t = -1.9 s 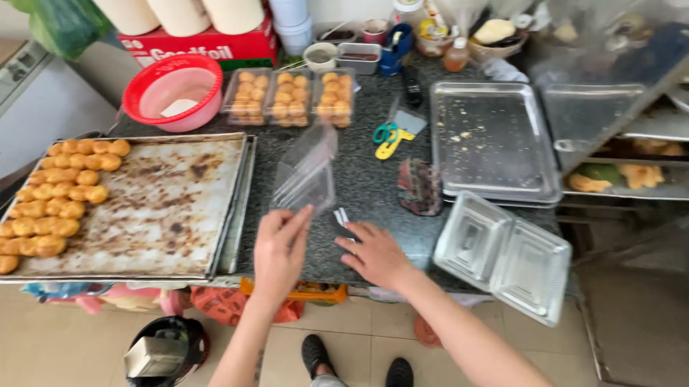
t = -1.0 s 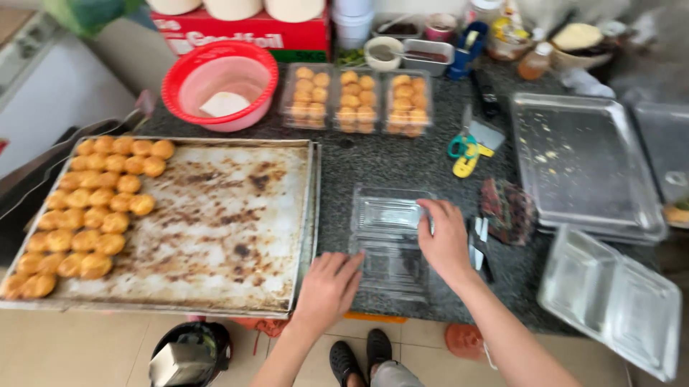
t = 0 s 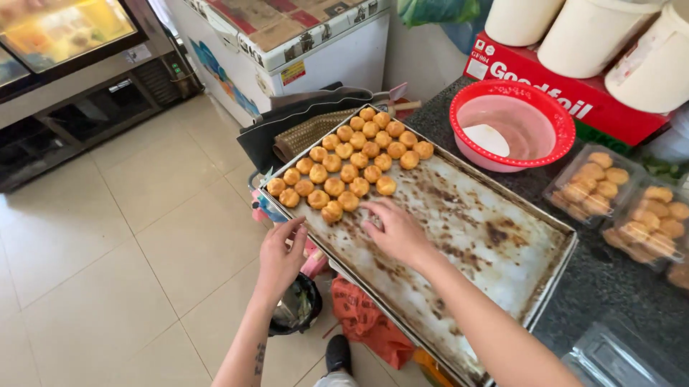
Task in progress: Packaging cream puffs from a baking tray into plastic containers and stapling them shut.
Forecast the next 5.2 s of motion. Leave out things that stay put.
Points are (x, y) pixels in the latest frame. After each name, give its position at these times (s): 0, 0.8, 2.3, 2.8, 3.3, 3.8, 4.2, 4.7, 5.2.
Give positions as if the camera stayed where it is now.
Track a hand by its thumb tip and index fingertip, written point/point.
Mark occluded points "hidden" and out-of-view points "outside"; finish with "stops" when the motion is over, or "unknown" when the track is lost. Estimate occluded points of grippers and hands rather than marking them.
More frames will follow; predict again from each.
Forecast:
golden cream puff: (333, 212) (400, 210) (578, 334) stops
golden cream puff: (348, 201) (348, 201) (348, 201) (348, 201) (347, 201) (373, 208) (586, 295) (602, 360) (605, 363)
left hand: (304, 230)/(304, 218) (354, 202)/(358, 195) outside (417, 258)/(420, 245) (333, 224)/(333, 218) (342, 224)/(345, 215) (471, 266)/(476, 257) (499, 288)/(501, 276) (415, 236)/(415, 225)
right hand: (363, 221)/(364, 202) (390, 221)/(402, 195) (571, 335)/(586, 319) (491, 237)/(494, 227) (345, 205)/(349, 188) (365, 213)/(380, 200) (581, 295)/(596, 284) (594, 361)/(605, 347) (488, 233)/(495, 225)

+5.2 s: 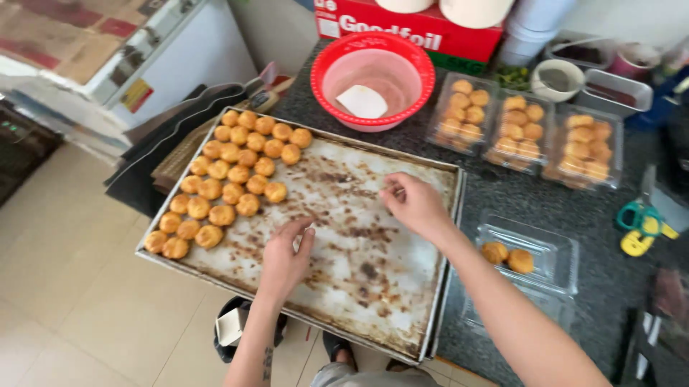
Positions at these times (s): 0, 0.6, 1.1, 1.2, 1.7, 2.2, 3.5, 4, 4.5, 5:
golden cream puff: (276, 191) (275, 191) (416, 193) (478, 209) (555, 269) hidden (546, 265) stops
golden cream puff: (248, 204) (248, 204) (248, 204) (248, 204) (248, 204) (248, 204) (340, 186) (509, 225) (493, 226) (493, 226)
left hand: (310, 232)/(308, 220) (255, 245)/(255, 233) (354, 228)/(356, 214) (385, 233)/(388, 218) (445, 247)/(444, 233) (351, 235)/(350, 221) (285, 220)/(289, 209) (390, 235)/(392, 223) (366, 233)/(366, 219) (266, 227)/(267, 218)
right hand: (380, 195)/(386, 182) (269, 195)/(279, 182) (414, 195)/(419, 179) (478, 210)/(483, 196) (552, 271)/(553, 257) (464, 196)/(460, 185) (332, 193)/(343, 176) (500, 227)/(524, 223) (502, 209)/(509, 212) (284, 181)/(286, 166)

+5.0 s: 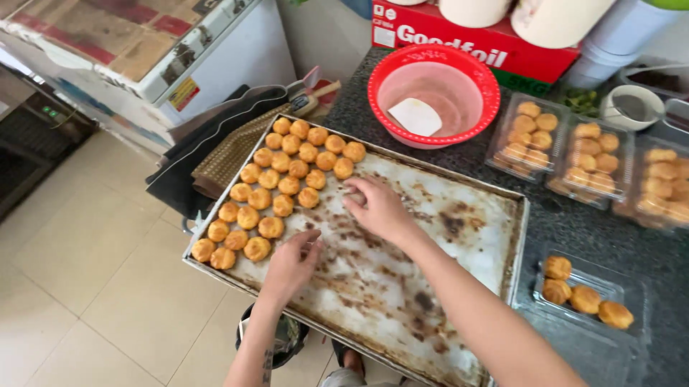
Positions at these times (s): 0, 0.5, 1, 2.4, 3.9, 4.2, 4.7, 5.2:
golden cream puff: (308, 198) (311, 199) (433, 199) (585, 280) hidden hidden hidden hidden
golden cream puff: (223, 258) (223, 258) (223, 258) (223, 258) (223, 258) (225, 248) (229, 229) (535, 238)
left hand: (319, 245)/(318, 234) (305, 244)/(306, 233) (383, 242)/(384, 229) (468, 272)/(466, 258) (188, 258)/(195, 249) (185, 257)/(192, 249) (193, 254)/(199, 245) (408, 241)/(412, 232)
right hand: (344, 200)/(346, 184) (307, 211)/(312, 189) (424, 205)/(440, 191) (580, 294)/(597, 279) (239, 239)/(231, 219) (237, 252)/(218, 238) (229, 246)/(221, 208) (526, 248)/(541, 230)

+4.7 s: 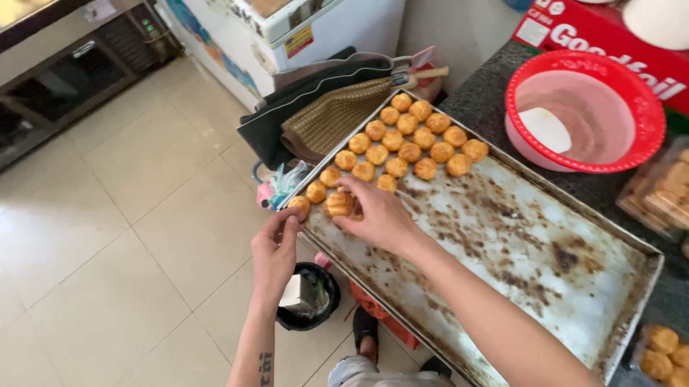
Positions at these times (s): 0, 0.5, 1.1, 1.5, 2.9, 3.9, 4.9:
golden cream puff: (339, 203) (668, 311) outside (688, 368) (688, 368) (688, 368) outside
golden cream puff: (332, 213) (332, 213) (332, 213) (332, 213) (329, 197) outside outside
left hand: (294, 218)/(298, 209) (533, 274)/(536, 264) (603, 328)/(603, 316) (585, 315)/(583, 301) (292, 220)/(295, 211) outside outside
right hand: (336, 221)/(338, 180) (656, 319)/(677, 304) outside outside (320, 205)/(326, 173) outside outside

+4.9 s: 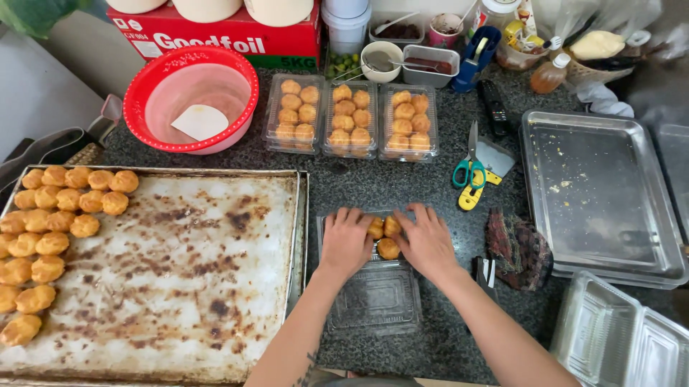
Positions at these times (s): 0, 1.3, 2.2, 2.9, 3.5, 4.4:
clear plastic clamshell container: (369, 269) (375, 273) (379, 302) (439, 337) (440, 339) (433, 299)
black stapler: (484, 276) (484, 277) (504, 343) (480, 385) (467, 383) (486, 386)
left hand: (366, 238)/(372, 219) (395, 343)/(402, 336) (395, 311)/(386, 278) (452, 355)/(460, 324) (453, 354)/(461, 324) (411, 340)/(408, 335)
right hand: (396, 237)/(396, 212) (463, 295)/(506, 285) (525, 322)/(486, 326) (489, 380)/outside (474, 378)/outside (502, 377)/outside

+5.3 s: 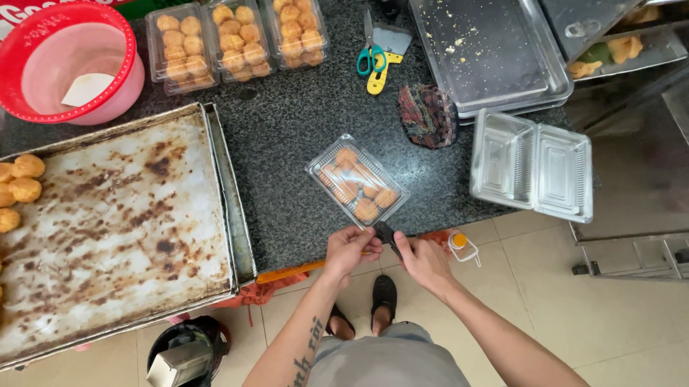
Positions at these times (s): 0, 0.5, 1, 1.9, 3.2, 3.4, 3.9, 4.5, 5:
clear plastic clamshell container: (356, 185) (356, 185) (351, 213) (341, 227) (317, 220) (306, 223) (345, 160) (382, 39) (349, 20)
black stapler: (391, 239) (413, 247) (436, 235) (406, 245) (388, 182) (377, 177) (398, 202) stops
left hand: (370, 229)/(373, 238) (355, 232)/(356, 241) (361, 185)/(355, 177) (389, 223)/(393, 223) (313, 201)/(288, 207) (298, 208)/(276, 220) (323, 155)/(309, 142) (327, 139)/(314, 113) (321, 153)/(314, 121)
right hand: (399, 234)/(403, 263) (423, 242)/(424, 270) (450, 223)/(447, 253) (420, 239)/(430, 258) (394, 198)/(410, 183) (383, 197)/(396, 179) (376, 159)/(372, 147) (399, 30)/(411, 28) (360, 9)/(377, 4)

